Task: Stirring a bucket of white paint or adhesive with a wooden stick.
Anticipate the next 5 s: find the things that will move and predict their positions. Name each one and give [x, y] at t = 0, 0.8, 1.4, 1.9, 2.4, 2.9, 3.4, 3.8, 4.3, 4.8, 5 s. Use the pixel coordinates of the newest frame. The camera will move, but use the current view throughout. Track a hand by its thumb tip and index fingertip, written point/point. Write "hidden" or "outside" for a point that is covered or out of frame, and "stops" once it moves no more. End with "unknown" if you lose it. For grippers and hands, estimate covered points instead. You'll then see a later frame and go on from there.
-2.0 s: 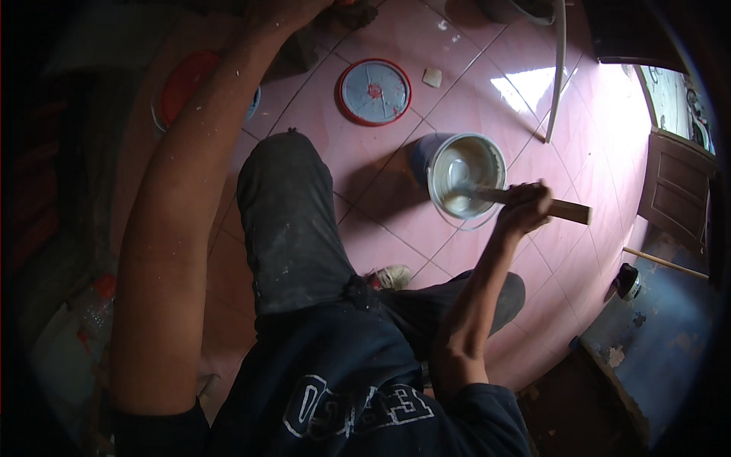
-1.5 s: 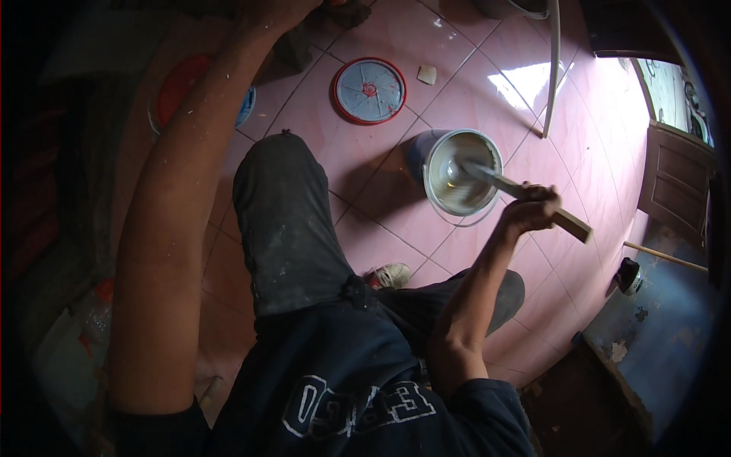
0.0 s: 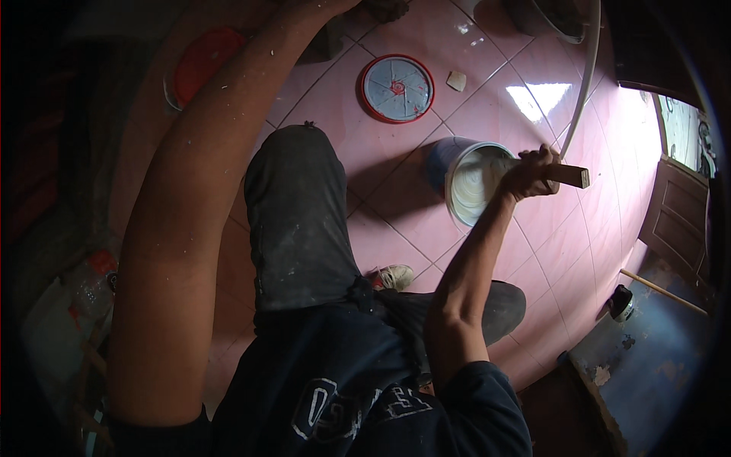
wooden stirring stick: [537, 173] [519, 195] [513, 202] [518, 197] [520, 180] [526, 194] [516, 202] [527, 182] [519, 203] [521, 205] [528, 180]
right hand: [547, 149]/[537, 150] [528, 169]/[519, 179] [522, 178]/[513, 189] [520, 172]/[511, 179] [529, 161]/[515, 165] [531, 171]/[522, 182] [525, 179]/[517, 190] [532, 165]/[522, 169] [536, 184]/[524, 191] [540, 185]/[529, 194] [535, 164]/[527, 170]

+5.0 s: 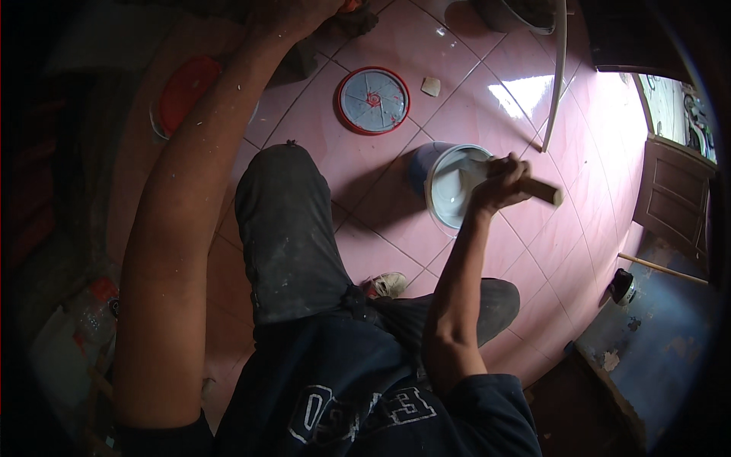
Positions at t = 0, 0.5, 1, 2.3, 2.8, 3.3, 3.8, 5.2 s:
wooden stirring stick: [511, 179] [503, 237] [513, 229] [508, 231] [518, 221] [502, 212] [479, 202] [496, 207]
right hand: [516, 162]/[508, 170] [501, 246]/[507, 233] [504, 234]/[510, 219] [492, 221]/[503, 226] [508, 209]/[510, 214] [486, 191]/[485, 196] [466, 187]/[468, 186] [487, 194]/[485, 198]

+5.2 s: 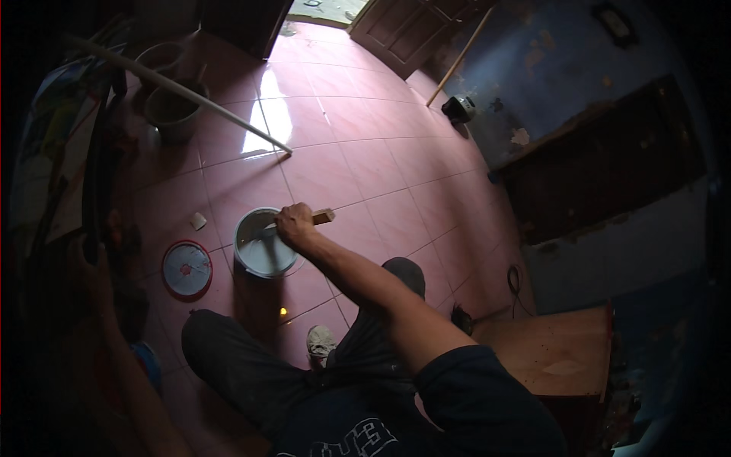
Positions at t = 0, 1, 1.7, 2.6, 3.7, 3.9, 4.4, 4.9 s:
wooden stirring stick: [297, 222] [297, 249] [311, 240] [292, 248] [311, 239] [307, 256] [313, 218] [294, 211]
left hand: [95, 244]/[82, 235] [84, 256]/[70, 248] [94, 248]/[81, 241] [96, 247]/[85, 241] [102, 225]/[80, 205] stops
right hand: [283, 225]/[287, 228] [285, 249]/[287, 249] [293, 240]/[297, 240] [275, 248]/[277, 250] [298, 242]/[301, 242] [289, 255]/[292, 256] [296, 222]/[302, 224] [280, 216]/[285, 217]

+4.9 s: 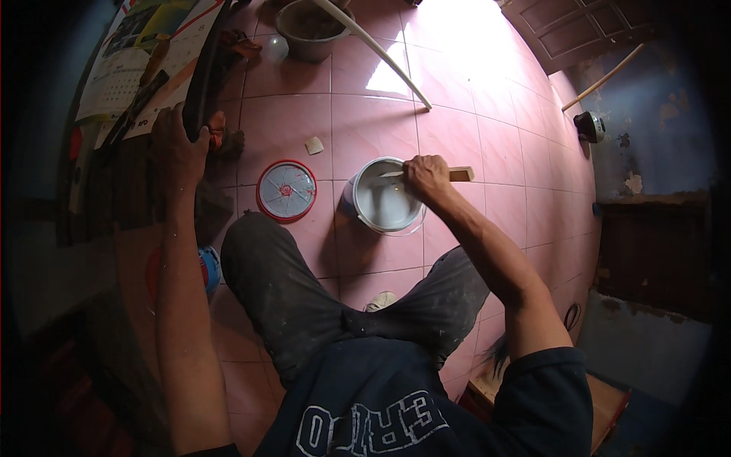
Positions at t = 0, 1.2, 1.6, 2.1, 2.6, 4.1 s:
wooden stirring stick: [425, 174] [425, 213] [440, 176] [417, 188] [433, 211] [416, 198]
right hand: [409, 174]/[412, 176] [406, 207]/[410, 211] [424, 173]/[427, 175] [400, 186]/[403, 189] [415, 207]/[420, 209] [400, 200]/[405, 200]

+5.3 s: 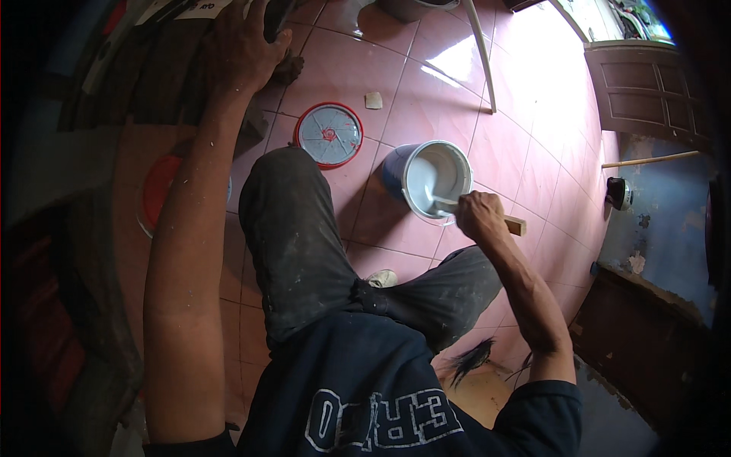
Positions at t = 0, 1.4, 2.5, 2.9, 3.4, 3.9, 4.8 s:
wooden stirring stick: [475, 214] [468, 216] [496, 198] [482, 171] [468, 203] [484, 211] [478, 179]
right hand: [463, 204]/[467, 209] [455, 209]/[458, 213] [481, 188]/[486, 193] [468, 167]/[475, 169] [455, 193]/[459, 198] [471, 201]/[475, 205] [465, 173]/[472, 179]

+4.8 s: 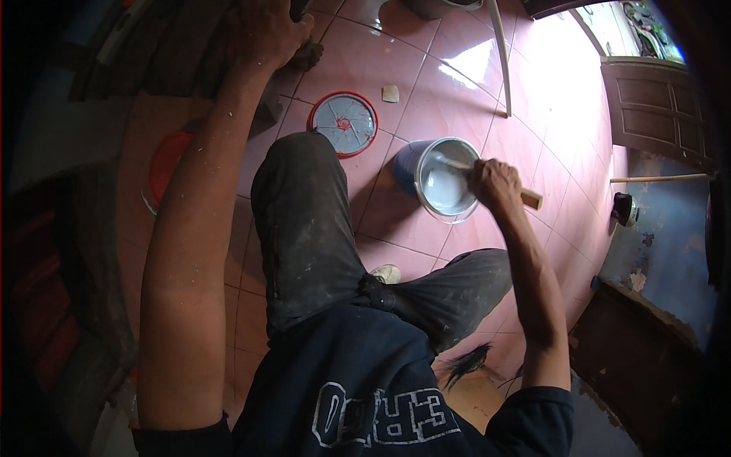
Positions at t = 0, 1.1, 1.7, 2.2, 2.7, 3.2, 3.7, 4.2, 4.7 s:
wooden stirring stick: [488, 178] [482, 212] [488, 212] [500, 211] [489, 214] [480, 213] [477, 220] [480, 213] [489, 210]
left hand: [315, 12]/outside [307, 11]/outside [306, 10]/outside [311, 11]/outside [305, 9]/outside [294, 14]/outside [300, 11]/outside [296, 11]/outside [311, 10]/outside
right hand: [476, 172]/[482, 178] [471, 202]/[473, 205] [475, 202]/[478, 207] [487, 195]/[491, 201] [482, 200]/[486, 208] [473, 204]/[477, 213] [476, 209]/[478, 215] [478, 205]/[480, 212] [484, 202]/[490, 210]

